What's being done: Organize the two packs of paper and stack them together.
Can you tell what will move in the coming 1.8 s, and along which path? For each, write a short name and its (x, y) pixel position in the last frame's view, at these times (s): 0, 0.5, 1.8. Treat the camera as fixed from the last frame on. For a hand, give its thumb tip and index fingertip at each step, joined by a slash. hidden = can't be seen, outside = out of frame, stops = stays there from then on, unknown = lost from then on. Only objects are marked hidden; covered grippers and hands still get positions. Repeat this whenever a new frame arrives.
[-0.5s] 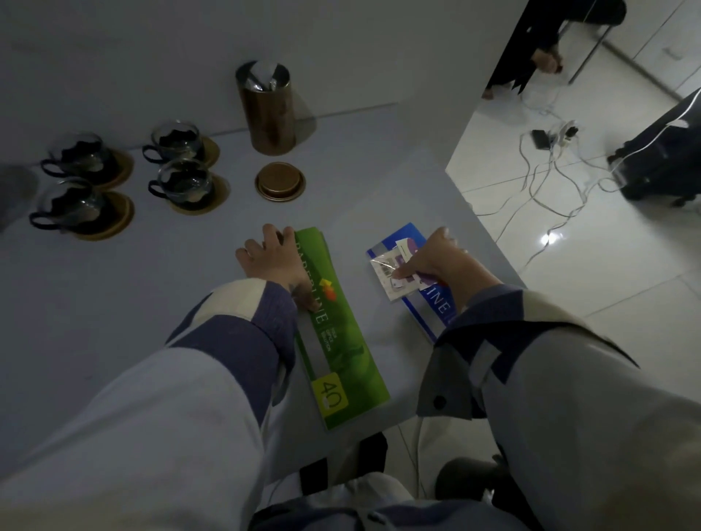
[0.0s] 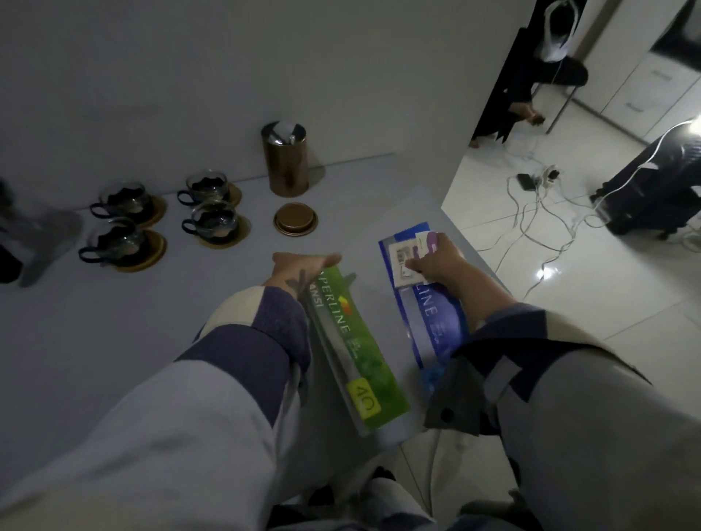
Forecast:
green paper pack: (353, 344) (358, 270) (356, 218)
blue paper pack with white barcode tag: (427, 310) (391, 267) (375, 204)
left hand: (336, 258)/(311, 263) (348, 193)/(350, 190) (344, 153)/(344, 155)
right hand: (403, 262)/(424, 243) (378, 215)/(380, 209) (355, 154)/(369, 155)

